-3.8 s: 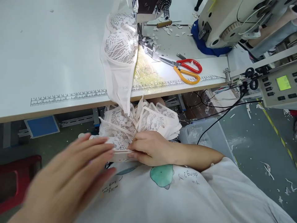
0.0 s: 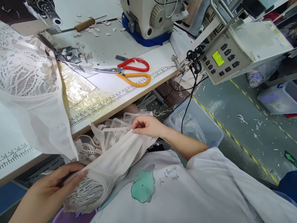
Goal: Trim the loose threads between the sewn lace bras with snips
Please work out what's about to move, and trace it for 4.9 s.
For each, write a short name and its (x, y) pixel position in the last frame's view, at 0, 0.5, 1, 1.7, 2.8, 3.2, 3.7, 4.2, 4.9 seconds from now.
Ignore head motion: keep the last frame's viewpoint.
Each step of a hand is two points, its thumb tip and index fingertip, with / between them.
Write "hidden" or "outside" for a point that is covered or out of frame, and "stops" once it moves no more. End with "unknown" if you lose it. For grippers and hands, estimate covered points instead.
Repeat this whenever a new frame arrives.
white lace bra: (104, 173) (102, 176) (105, 173) (103, 181) (104, 181) (97, 195) (93, 195) (77, 212) (80, 208)
left hand: (83, 170)/(84, 171) (81, 176)/(85, 175) (100, 157)/(100, 157) (101, 164)/(103, 163) (102, 166)/(104, 164) (95, 183)/(96, 188) (75, 196)/(84, 185) (29, 220)/(38, 216) (72, 171)/(42, 154)
right hand: (132, 133)/(134, 129) (137, 132)/(135, 132) (141, 124)/(142, 125) (109, 159)/(109, 160) (106, 166)/(105, 161) (106, 179)/(108, 175) (106, 179)/(109, 175) (110, 182)/(114, 181) (70, 176)/(79, 168)

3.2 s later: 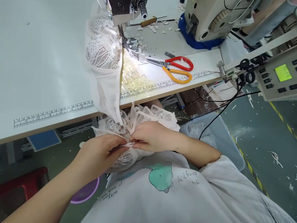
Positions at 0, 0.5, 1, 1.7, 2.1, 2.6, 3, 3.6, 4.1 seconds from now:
scissors with red and orange handles: (166, 66) (166, 66) (166, 66) (166, 66) (166, 66) (170, 68) (157, 127) (155, 130) (154, 129)
white lace bra: (124, 156) (121, 155) (113, 159) (126, 153) (129, 143) (123, 148) (124, 151) (124, 153) (122, 156)
left hand: (126, 145)/(123, 151) (113, 148)/(116, 145) (89, 147)/(92, 148) (123, 126)/(116, 103) (129, 118)/(129, 129) (125, 120)/(124, 134) (129, 124)/(129, 135) (130, 126)/(124, 134) (128, 127)/(119, 138)
right hand: (132, 147)/(133, 145) (133, 147)/(134, 146) (137, 150)/(139, 151) (126, 127)/(130, 125) (140, 100)/(140, 100) (184, 80)/(178, 73) (165, 157)/(162, 135) (159, 160)/(163, 138) (146, 145)/(162, 136)

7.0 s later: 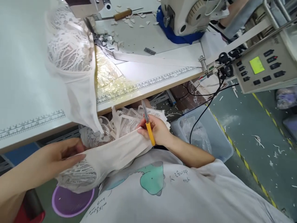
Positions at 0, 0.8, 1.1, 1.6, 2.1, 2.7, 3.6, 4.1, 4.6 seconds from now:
scissors with red and orange handles: (148, 124) (148, 127) (148, 126) (145, 134) (143, 135) (151, 127) (143, 132) (141, 140) hidden
white lace bra: (102, 162) (127, 152) (130, 146) (121, 148) (119, 149) (120, 147) (115, 149) (44, 206) (92, 168)
left hand: (87, 149)/(79, 159) (136, 136)/(135, 137) (129, 134)/(133, 140) (114, 132)/(116, 136) (116, 131)/(116, 135) (114, 132)/(113, 137) (112, 150)/(109, 132) unknown
right hand: (134, 134)/(141, 127) (133, 138)/(140, 129) (144, 140)/(150, 128) (144, 144)/(149, 134) (143, 145)/(150, 138) (139, 142)/(153, 131) (143, 129)/(146, 131) (117, 156)/(119, 150) unknown

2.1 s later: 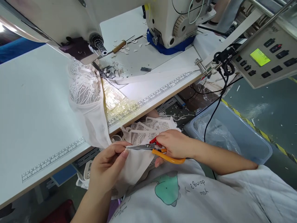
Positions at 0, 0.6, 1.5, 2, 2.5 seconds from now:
scissors with red and orange handles: (155, 148) (158, 142) (152, 146) (147, 162) hidden
white lace bra: (132, 167) (132, 166) (129, 167) outside (112, 188)
left hand: (128, 150)/(128, 155) (126, 152)/(125, 157) (127, 167)/(121, 153) unknown
right hand: (155, 158)/(161, 149) (148, 159)/(161, 145) (152, 143)/(155, 145) (129, 178)/(129, 172) unknown

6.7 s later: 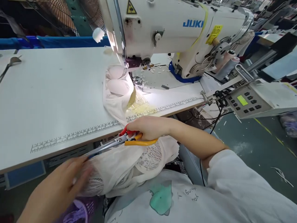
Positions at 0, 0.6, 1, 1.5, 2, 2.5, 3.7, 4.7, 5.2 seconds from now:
scissors with red and orange handles: (124, 139) (115, 136) (106, 132) (96, 130) (94, 133) (84, 138) (123, 157) (124, 152) (124, 148)
white lace bra: (128, 166) (133, 163) (132, 160) (132, 160) (132, 160) (132, 160) (108, 177) (104, 184) (120, 177)
left hand: (94, 167)/(94, 158) (117, 151)/(114, 155) (113, 147)/(110, 149) (113, 142)/(106, 146) (112, 144)/(105, 145) (114, 142)/(109, 139) (84, 148)/(84, 154) (86, 153)/(87, 161) (103, 160)/(108, 161)
right hand: (135, 141)/(131, 140) (129, 137)/(132, 133) (129, 133)/(128, 129) (119, 130)/(121, 128) (118, 130)/(118, 127) (113, 137)/(112, 132) (123, 173)/(137, 164) unknown

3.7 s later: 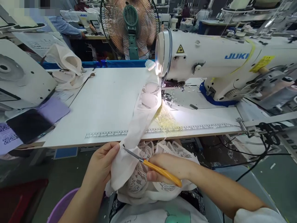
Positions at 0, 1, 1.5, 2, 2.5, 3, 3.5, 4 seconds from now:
scissors with red and orange handles: (148, 163) (152, 159) (154, 156) (195, 151) (158, 168) (170, 166) (188, 184) (192, 154)
white lace bra: (135, 177) (132, 182) (146, 182) (152, 176) (151, 188) (145, 185) (147, 188) (170, 187)
left hand: (124, 145)/(120, 149) (124, 150)/(122, 156) (136, 160)/(139, 162) (137, 162)/(142, 164) (149, 168)/(152, 173) (120, 173)/(121, 170) (142, 162)/(141, 163) (171, 162)/(174, 142)

